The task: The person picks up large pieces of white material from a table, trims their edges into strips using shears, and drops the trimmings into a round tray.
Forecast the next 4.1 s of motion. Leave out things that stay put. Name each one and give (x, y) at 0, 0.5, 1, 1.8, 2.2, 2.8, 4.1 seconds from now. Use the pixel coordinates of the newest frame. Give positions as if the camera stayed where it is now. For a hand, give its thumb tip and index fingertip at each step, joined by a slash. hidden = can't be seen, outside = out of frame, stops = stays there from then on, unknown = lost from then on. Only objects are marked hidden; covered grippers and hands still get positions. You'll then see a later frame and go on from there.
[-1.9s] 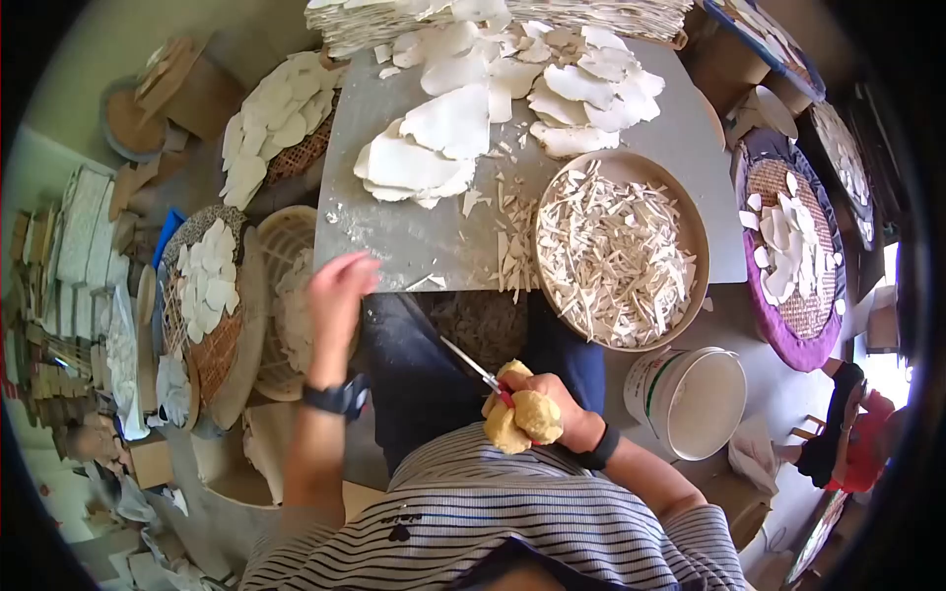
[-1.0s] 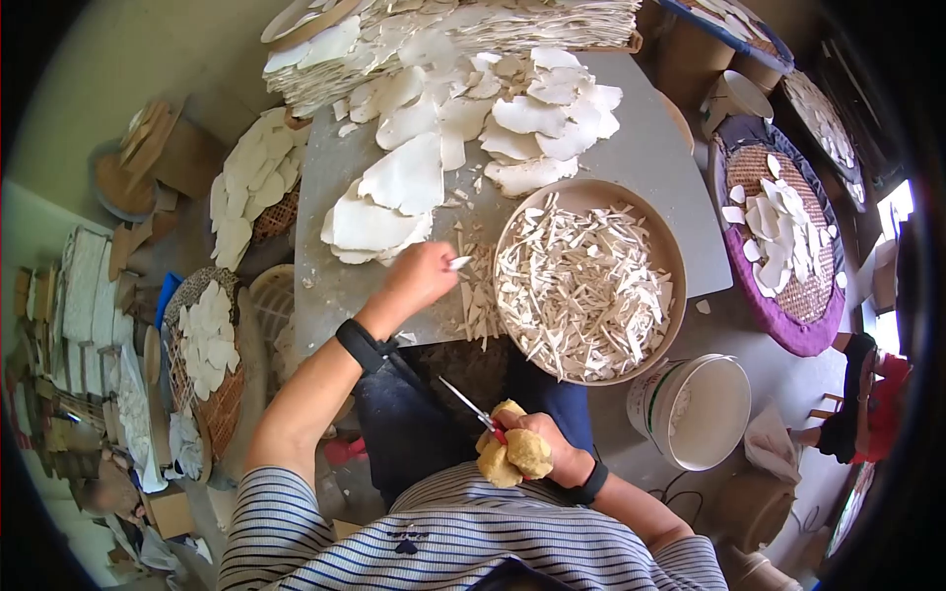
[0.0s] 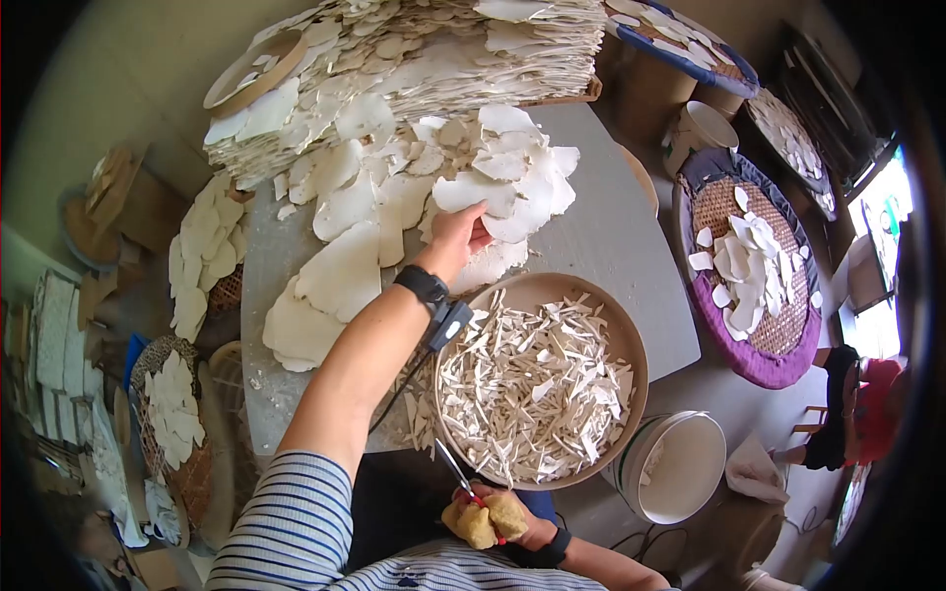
red shears with yellow padded handles: (473, 498) (471, 494) (463, 509) (443, 491) (412, 501) (413, 495) (423, 487)
ragged-edged white slice: (473, 194) (344, 262) (305, 429) (356, 481) (343, 443) (346, 441) (364, 445)
smooth oval white slice: (519, 214) (383, 306) (373, 318) stops
left hand: (487, 201)/(487, 207) (340, 287)/(346, 279) (276, 437)/(292, 430) (333, 488)/(327, 452) (328, 463)/(315, 438) (347, 453)/(312, 422) (367, 456)/(338, 420)
right hand: (470, 509)/(457, 500) (466, 503)/(456, 501) (455, 513)/(450, 512) (440, 519)/(428, 495) (408, 529)/(403, 511) (411, 520)/(406, 510) (411, 510)/(409, 498)

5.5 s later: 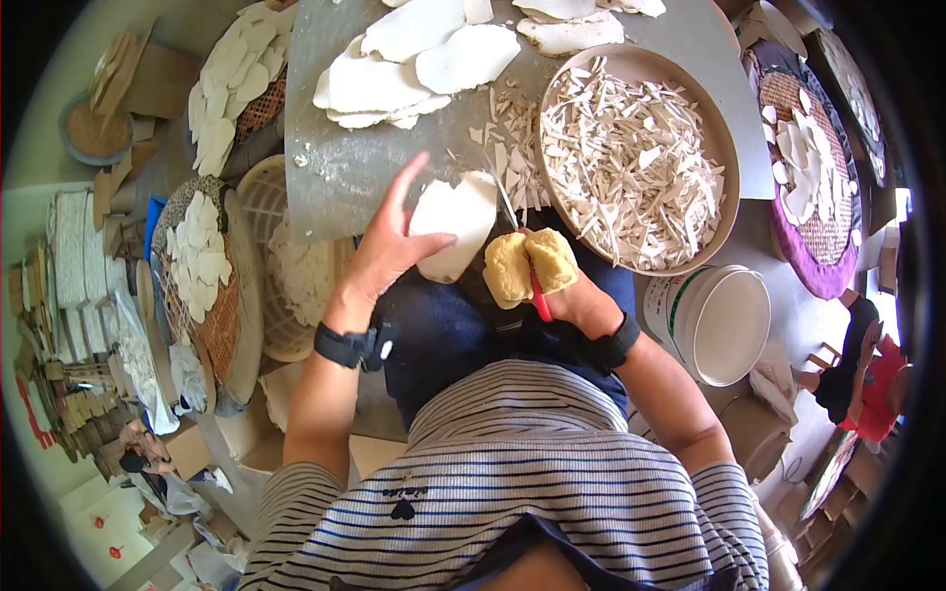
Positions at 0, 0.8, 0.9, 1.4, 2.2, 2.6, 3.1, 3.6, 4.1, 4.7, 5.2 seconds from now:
red shears with yellow padded handles: (522, 238) (515, 254) (516, 257) (511, 263) (516, 256) (512, 253) (503, 239) (512, 243) (507, 242) (507, 246) (493, 241)
ragged-edged white slice: (452, 225) (424, 182) (424, 182) (430, 181) (440, 185) (420, 153) (437, 166) (421, 173) (447, 210) (435, 209) (417, 189)
left hand: (454, 236)/(434, 167) (418, 187)/(387, 160) (421, 185)/(391, 158) (421, 184)/(403, 154) (437, 183)/(412, 150) (420, 165)/(425, 153) (446, 186)/(454, 180) (423, 185)/(399, 162) (441, 231)/(406, 195) (417, 225)/(405, 188) (394, 197)/(395, 168)
right hand: (508, 280)/(499, 254) (499, 300)/(498, 269) (507, 299)/(507, 270) (507, 303)/(500, 273) (505, 292)/(502, 269) (506, 293)/(501, 267) (523, 248)/(497, 233) (494, 278)/(484, 261) (488, 284)/(481, 262) (492, 292)/(482, 271) (482, 288)/(468, 271)

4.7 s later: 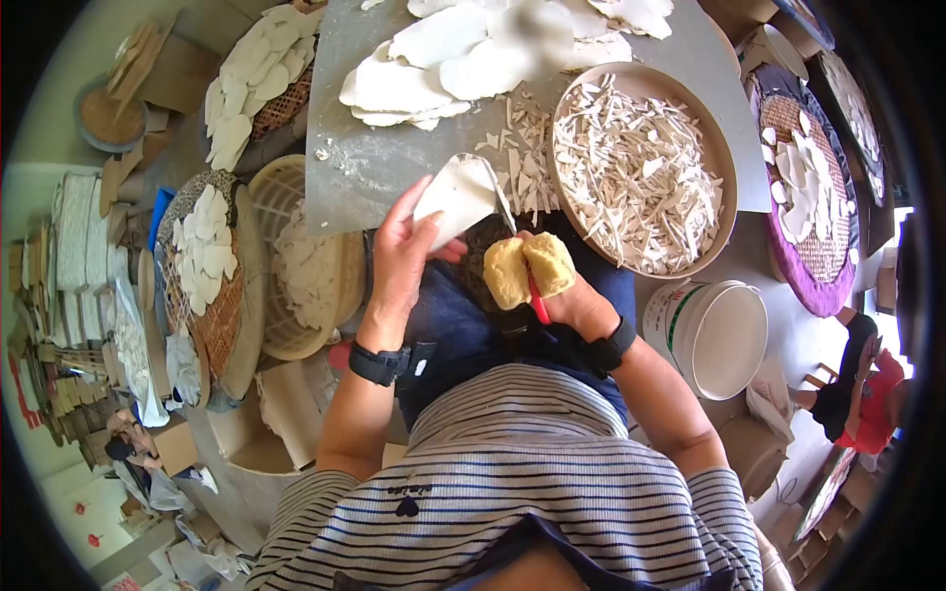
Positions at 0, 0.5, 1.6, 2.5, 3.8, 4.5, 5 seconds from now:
red shears with yellow padded handles: (519, 241) (506, 236) (515, 225) (511, 270) (546, 303) (528, 330) (547, 303)
ragged-edged white slice: (454, 201) (437, 182) (460, 197) (418, 222) hidden hidden hidden
left hand: (436, 214)/(426, 181) (416, 186)/(417, 162) (444, 185)/(453, 164) (414, 220)/(395, 187) (377, 255)/(368, 241) (401, 214)/(404, 204) (465, 191)/(464, 186)
right hand: (503, 284)/(495, 263) (494, 280)/(481, 262) (501, 269)/(497, 243) (504, 325)/(496, 279) (544, 310)/(529, 314) (527, 362)/(530, 341) (540, 332)/(538, 316)

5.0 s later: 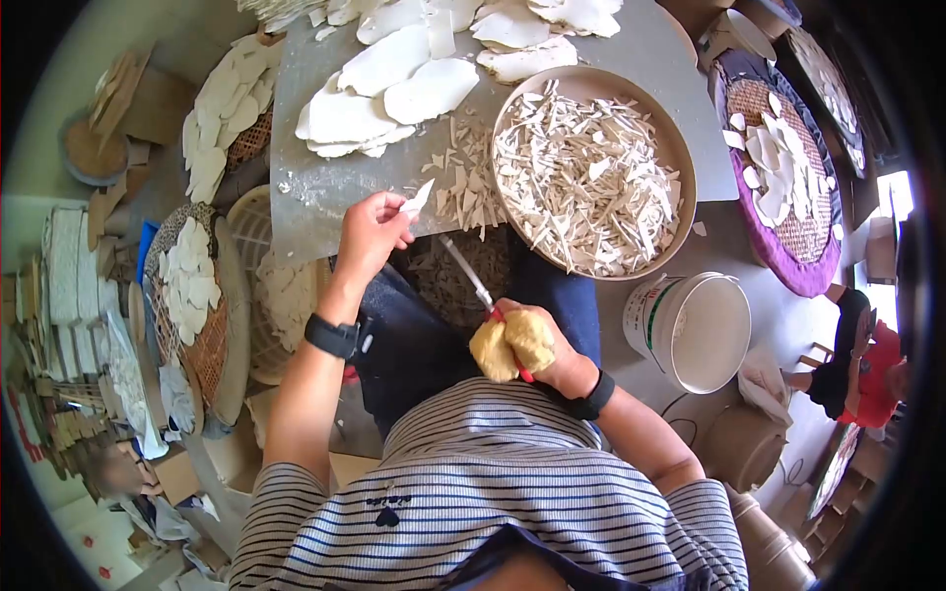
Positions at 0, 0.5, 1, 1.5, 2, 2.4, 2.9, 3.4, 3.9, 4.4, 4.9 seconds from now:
red shears with yellow padded handles: (497, 315) (546, 286) (520, 308) (491, 328) (486, 329) (483, 331) (479, 334) (496, 326) (491, 270) (487, 275) (508, 321)
pointed white offcut: (417, 199) (492, 232) hidden hidden hidden hidden hidden hidden hidden hidden hidden
small white scrap: hidden hidden hidden (396, 184) (398, 181) (387, 183) (411, 164) (468, 181) (456, 226) (453, 217) (576, 176)
left hand: (410, 214)/(410, 208) (486, 239)/(492, 227) (441, 209)/(452, 185) (386, 193)/(391, 183) (382, 191)/(387, 184) (381, 183)/(384, 184) (410, 165)/(406, 164) (467, 188)/(459, 185) (450, 229)/(448, 218) (437, 218)/(437, 211) (554, 167)/(558, 165)
right hand: (492, 343)/(489, 328) (550, 280)/(524, 283) (502, 315)/(497, 308) (483, 335)/(485, 341) (484, 338)/(486, 339) (478, 352)/(483, 340) (476, 349)/(478, 341) (492, 333)/(500, 328) (481, 306)/(476, 287) (479, 312)/(479, 294) (499, 309)/(485, 321)

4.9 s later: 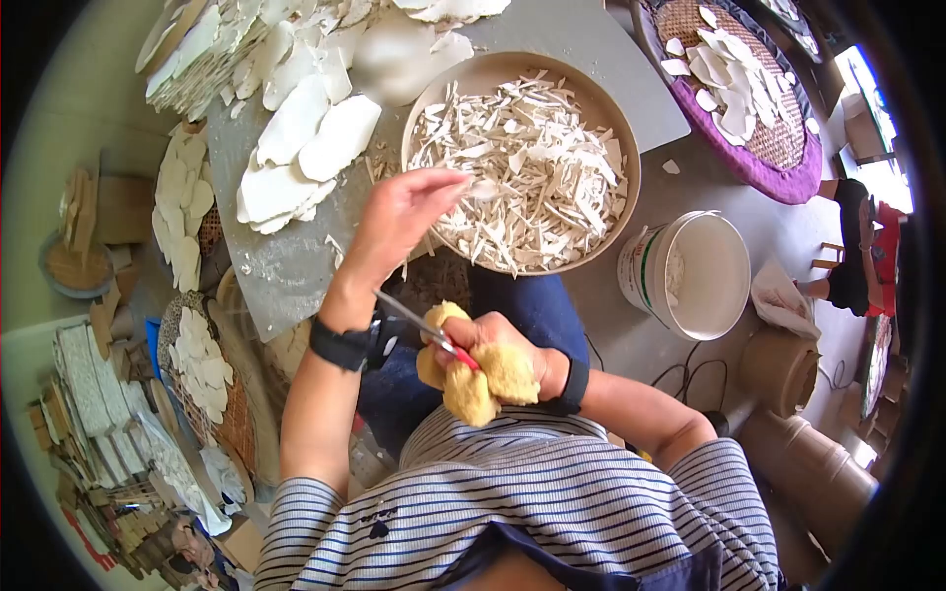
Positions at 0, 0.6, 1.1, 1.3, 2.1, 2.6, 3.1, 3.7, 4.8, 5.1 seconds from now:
red shears with yellow padded handles: (455, 350) (483, 329) (443, 338) (442, 341) (437, 290) (439, 307) (420, 310) (428, 307) (471, 290) (455, 293)
smooth oval white slice: (338, 137) (338, 137) (348, 130) (341, 155) (369, 256) (363, 271) (361, 298) (370, 309) (373, 256) (359, 262)
left hand: (451, 188)/(458, 182) (400, 245)/(399, 237) (331, 149)/(309, 130) (308, 170)/(309, 154) (353, 272)/(308, 243) (359, 279)/(315, 242) (348, 302)/(314, 266) (361, 315)/(334, 272) (356, 282)/(330, 244) (332, 283)/(305, 251)
right hand: (441, 343)/(435, 355) (466, 342)/(461, 341) (443, 360)/(436, 342) (440, 357)/(433, 349) (432, 325)/(425, 313) (435, 346)/(425, 328) (418, 347)/(410, 332) (421, 347)/(413, 331) (462, 318)/(453, 306) (451, 331)/(444, 320)

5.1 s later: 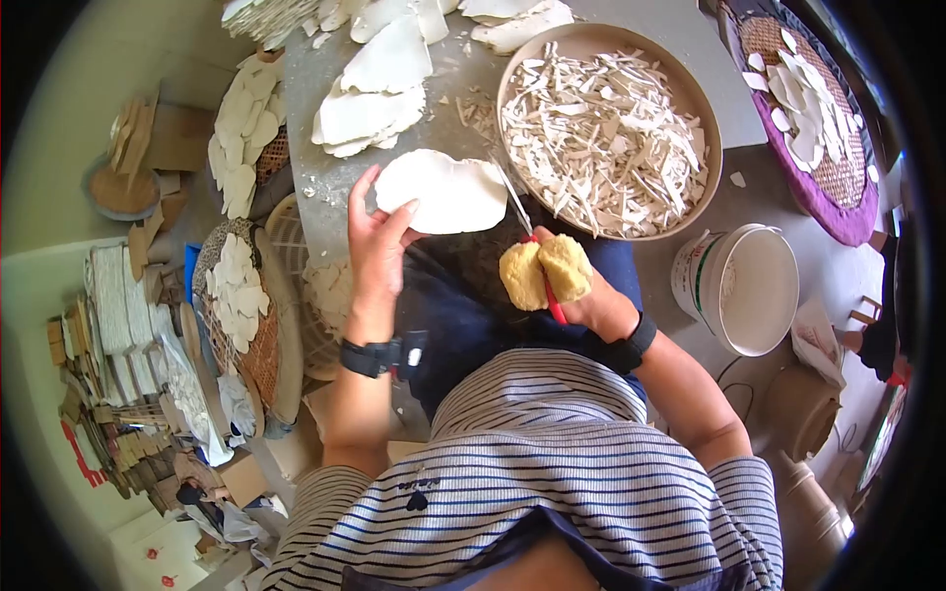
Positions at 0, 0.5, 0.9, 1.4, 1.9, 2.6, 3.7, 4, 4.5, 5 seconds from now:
red shears with yellow padded handles: (534, 241) (533, 247) (559, 239) (538, 233) (538, 222) (510, 229) (541, 229) (516, 258) (509, 261) (525, 261)
smooth oval white slice: (440, 192) (445, 177) (473, 157) (460, 164) (423, 151) (436, 205) (442, 180) (357, 227) hidden hidden
left hand: (412, 204)/(386, 170) (451, 183)/(397, 144) (478, 166)/(450, 131) (463, 173)/(475, 165) (426, 177)/(423, 163) (444, 226)/(408, 179) (416, 194)/(391, 170) (328, 244)/(318, 224) (389, 51)/(397, 45) (509, 12)/outside
right hand: (522, 279)/(518, 266) (520, 279)/(521, 267) (559, 260)/(546, 246) (530, 283)/(517, 249) (522, 271)/(514, 250) (498, 273)/(483, 249) (538, 252)/(528, 240) (516, 298)/(516, 277) (508, 295)/(509, 276) (528, 291)/(525, 272)

